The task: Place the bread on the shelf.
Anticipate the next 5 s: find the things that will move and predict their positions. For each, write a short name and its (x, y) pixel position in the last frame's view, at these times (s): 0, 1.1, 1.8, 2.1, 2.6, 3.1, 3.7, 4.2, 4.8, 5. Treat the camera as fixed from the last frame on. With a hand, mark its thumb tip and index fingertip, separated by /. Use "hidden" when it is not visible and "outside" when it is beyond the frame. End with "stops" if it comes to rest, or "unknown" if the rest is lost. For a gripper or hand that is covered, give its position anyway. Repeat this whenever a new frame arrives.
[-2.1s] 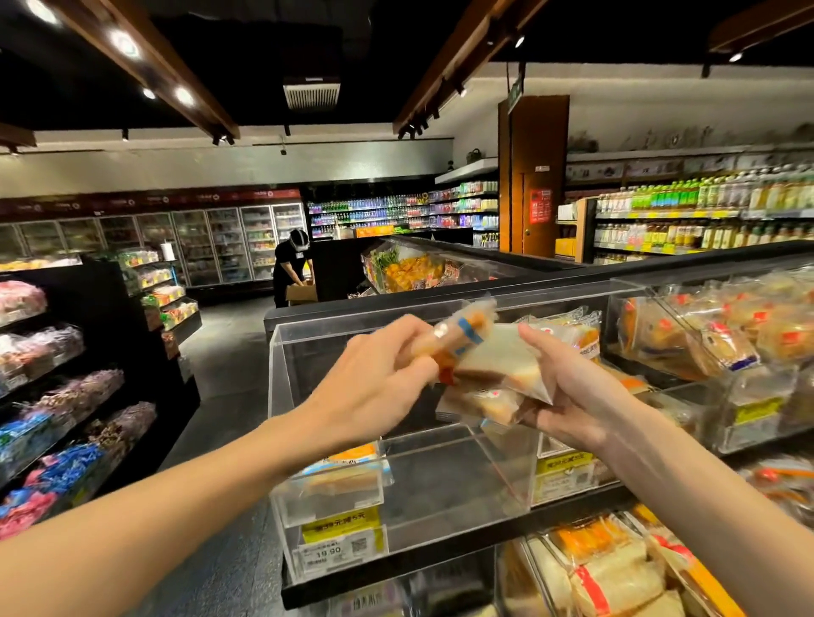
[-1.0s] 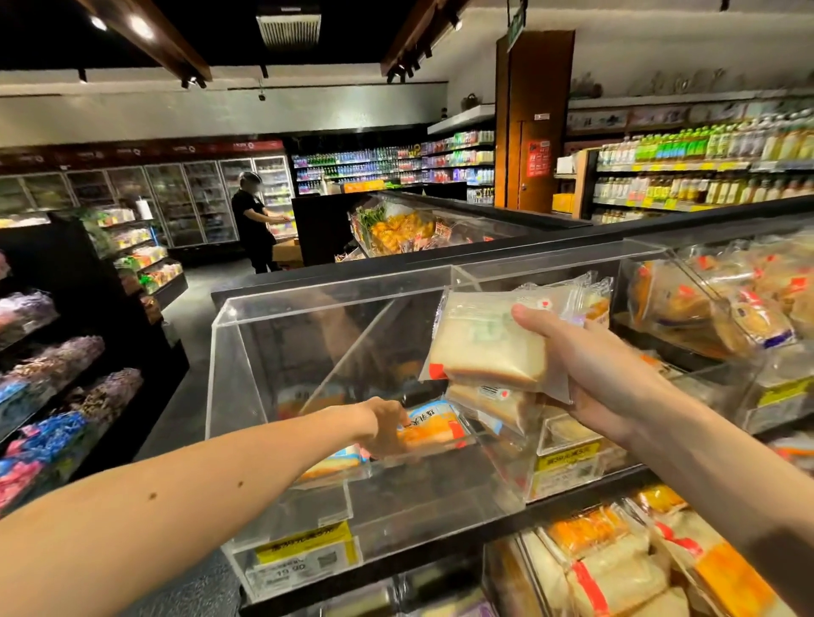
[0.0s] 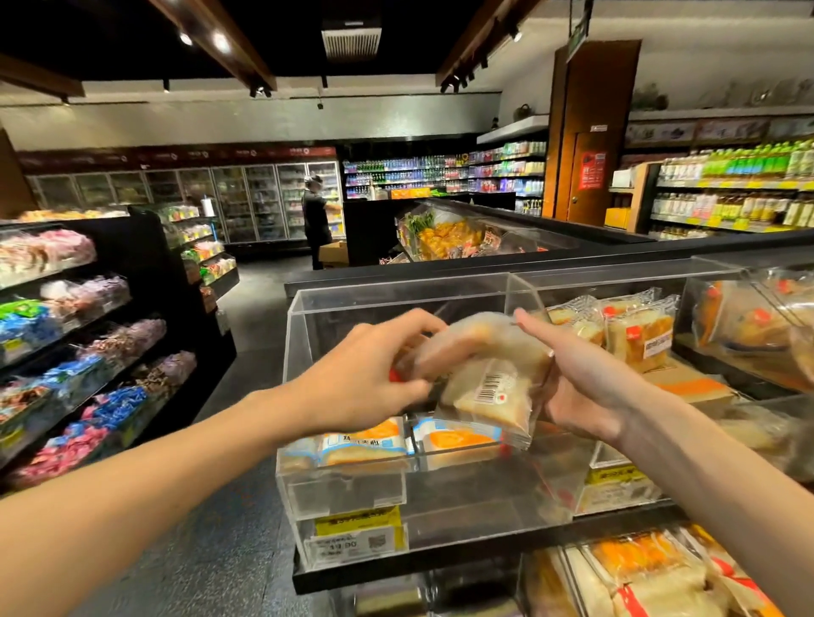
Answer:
purple-label sandwich bread pack: (464, 343) (215, 341) (223, 380) (257, 373) (388, 588) outside outside outside hidden hidden
blue-label sandwich bread pack: (493, 394) (397, 490) (373, 487) stops
left hand: (425, 385)/(452, 333) (193, 350)/(221, 333) (197, 388)/(224, 377) (228, 378)/(258, 368) outside/(377, 496) outside outside outside unknown
right hand: (509, 308)/(481, 332) (352, 500)/(350, 456) (338, 493)/(342, 479) (335, 348)/(333, 373) (453, 605)/(444, 544) outside outside outside unknown

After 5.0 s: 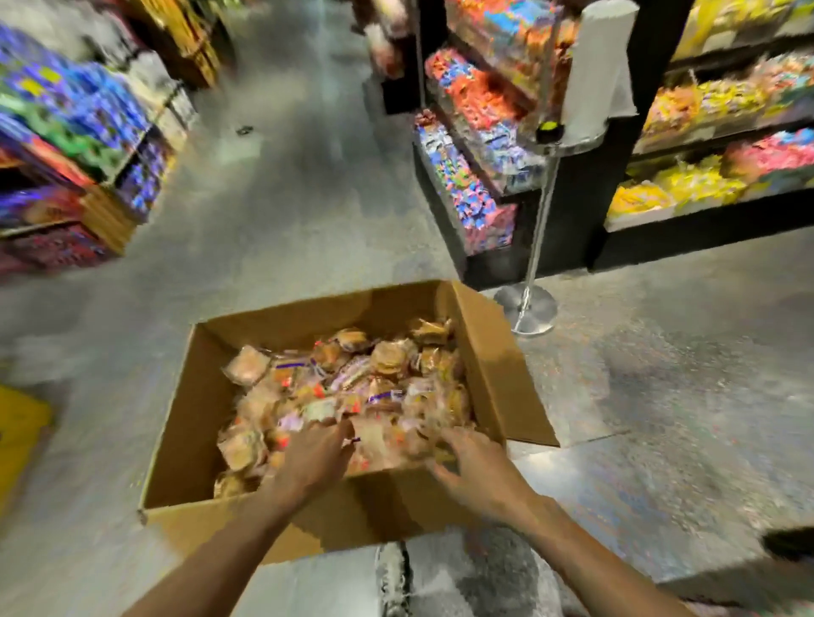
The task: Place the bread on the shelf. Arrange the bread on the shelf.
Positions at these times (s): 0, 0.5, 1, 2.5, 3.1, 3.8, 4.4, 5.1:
round bun in orange-striped wrapper: hidden (254, 401) (254, 401) (255, 402) (309, 377) hidden hidden hidden
bread roll in blue-striped wrapper: hidden (329, 447) (333, 460) (327, 422) (374, 406) hidden hidden hidden
left hand: (354, 445)/(352, 433) (246, 450)/(249, 426) (260, 451)/(244, 414) (279, 421)/(255, 392) (311, 384)/(310, 379) unknown
right hand: (427, 454)/(430, 434) (321, 454)/(331, 435) (317, 471)/(357, 425) (313, 401)/(332, 415) (364, 379)/(386, 389) unknown

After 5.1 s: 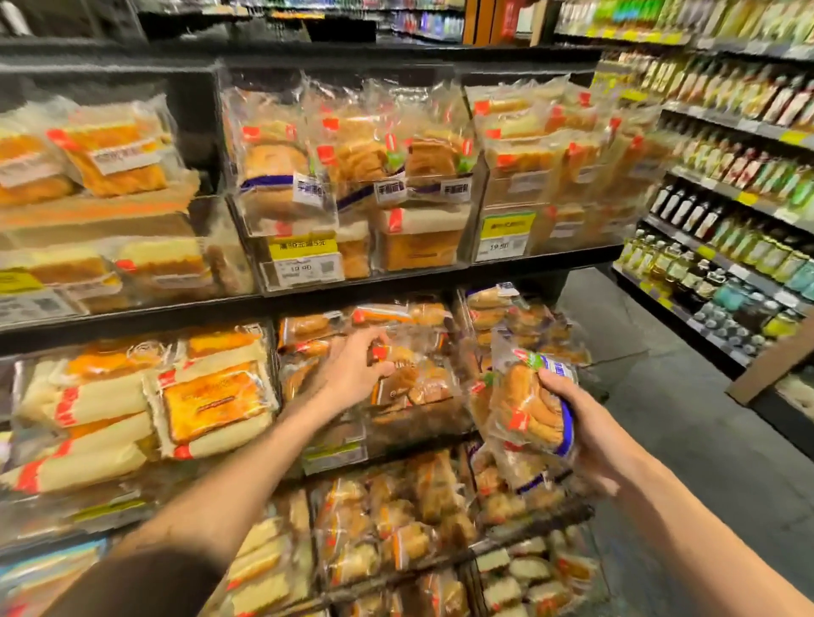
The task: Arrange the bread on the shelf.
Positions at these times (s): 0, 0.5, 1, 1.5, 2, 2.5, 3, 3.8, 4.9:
round bun in orange-striped wrapper: (401, 378) (390, 384) (386, 384) stops
bread roll in blue-striped wrapper: (534, 407) (553, 363) (534, 365) (524, 395) (606, 358) (589, 307) (541, 300) (568, 294) (568, 294)
bread roll in blue-striped wrapper: (490, 405) (506, 375) (476, 372) (455, 396) (553, 370) (558, 343) (560, 337) (581, 320) (552, 286)
left hand: (394, 362)/(386, 334) (390, 361)/(384, 349) (442, 325)/(434, 332) (456, 359)/(433, 356) (545, 343)/(530, 346) (549, 329)/(541, 335) (546, 325)/(545, 332) (574, 297)/(547, 284) (553, 307)/(537, 272)
right hand: (532, 375)/(507, 383) (570, 347)/(509, 355) (545, 347)/(486, 348) (518, 364)/(495, 374) (599, 329)/(588, 335) (581, 322)/(576, 284) (537, 316)/(535, 287) (571, 284)/(556, 291) (546, 289)/(547, 276)

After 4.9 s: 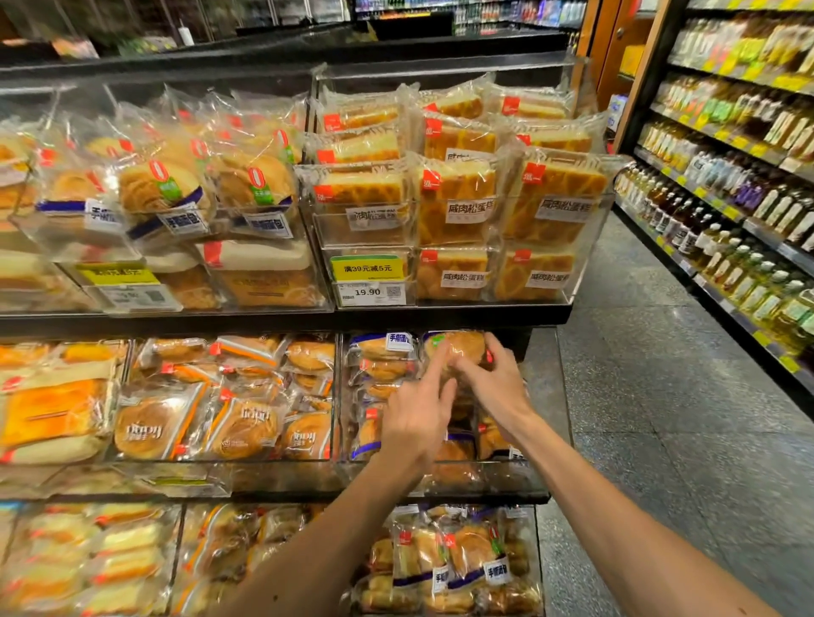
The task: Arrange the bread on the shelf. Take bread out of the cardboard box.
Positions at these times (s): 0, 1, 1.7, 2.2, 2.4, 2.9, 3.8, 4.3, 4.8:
left hand: (451, 377)/(437, 329) (419, 361)/(420, 338) outside unknown
right hand: (444, 354)/(478, 332) (479, 385)/(496, 358) outside unknown

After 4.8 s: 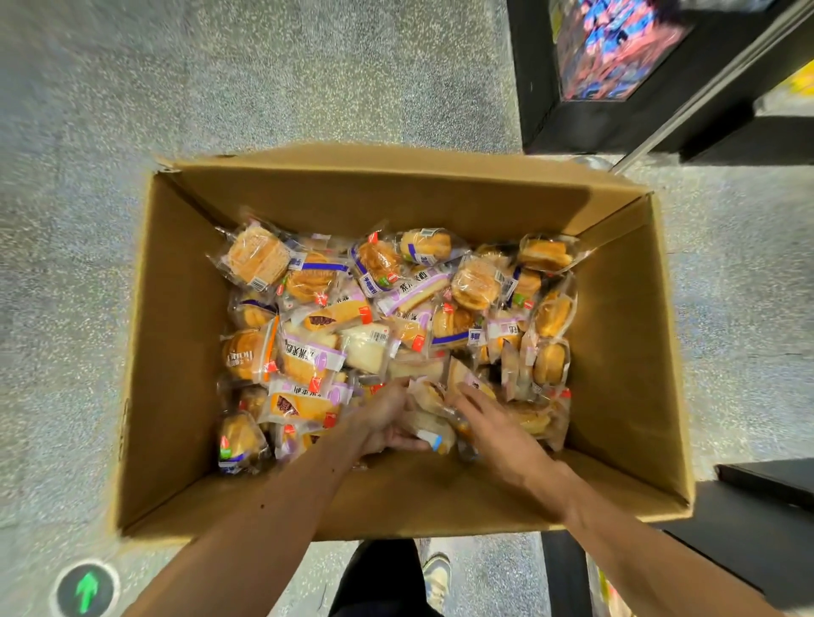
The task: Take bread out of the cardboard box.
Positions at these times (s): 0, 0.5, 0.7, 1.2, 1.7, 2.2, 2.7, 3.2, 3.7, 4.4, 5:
purple-label sandwich bread pack: (466, 382) (431, 388) (436, 375) (455, 312) (539, 349) (514, 347) (799, 443) outside hidden hidden hidden
purple-label sandwich bread pack: hidden hidden hidden (522, 279) (714, 289) (664, 286) hidden hidden hidden hidden hidden
blue-label sandwich bread pack: hidden hidden hidden (590, 264) (779, 280) (794, 283) outside outside hidden hidden hidden
left hand: (417, 395)/(425, 393) (438, 384)/(436, 402) (434, 364)/(434, 364) (455, 317)/(481, 304) (568, 370)/(588, 312) (522, 372)/(527, 294) outside/(735, 353) unknown
right hand: (480, 439)/(446, 390) (479, 451)/(417, 388) (471, 399)/(450, 343) (499, 367)/(558, 263) (681, 405)/(654, 335) outside unknown

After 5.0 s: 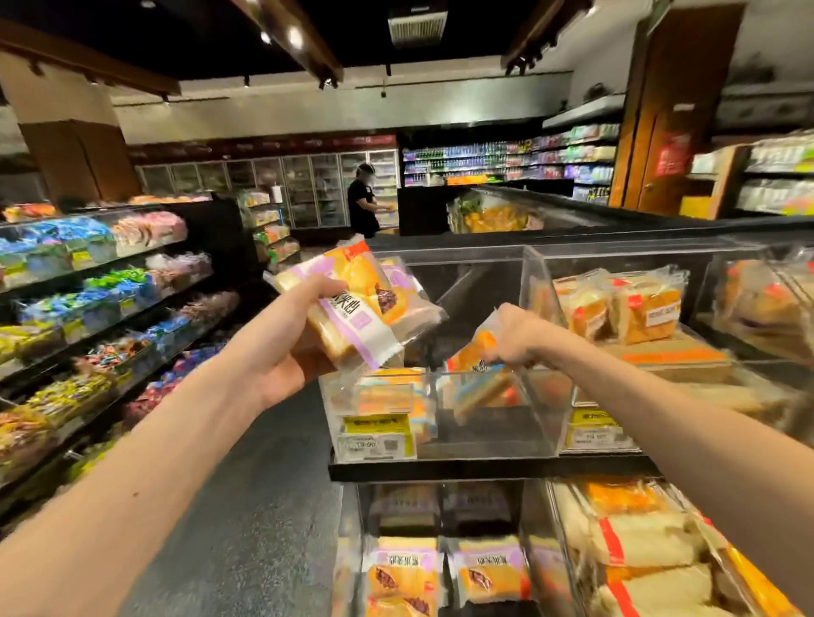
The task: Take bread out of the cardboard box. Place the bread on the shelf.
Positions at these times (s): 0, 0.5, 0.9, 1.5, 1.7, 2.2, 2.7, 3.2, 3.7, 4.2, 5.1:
purple-label sandwich bread pack: (356, 303) (385, 304) (393, 308) (515, 310) (526, 311) (528, 321) (510, 333) (509, 340) (511, 448) (483, 556) outside
purple-label sandwich bread pack: (407, 290) (430, 296) (443, 298) (460, 290) (477, 291) (484, 299) (467, 308) (457, 315) (429, 416) (364, 543) (389, 549)
blue-label sandwich bread pack: (481, 369) (480, 418) stops
blue-label sandwich bread pack: hidden hidden hidden (410, 312) (404, 313) (413, 337) (394, 375) stops
left hand: (351, 290)/(360, 296) (386, 290)/(395, 301) (393, 295)/(402, 308) (399, 286)/(408, 283) (397, 302)/(382, 267) (402, 326)/(421, 320) (387, 379)/(406, 363) (434, 304)/(435, 316) (444, 412)/(448, 375) (362, 549)/(365, 511) (387, 544)/(388, 515)
right hand: (483, 352)/(497, 355) (488, 409)/(517, 402) (473, 257)/(462, 321) (501, 300)/(508, 302) (514, 298)/(523, 295) (517, 305)/(527, 304) (499, 313)/(507, 312) (494, 319)/(503, 316) (503, 457)/(487, 413) (479, 574)/(468, 531) outside/(453, 598)

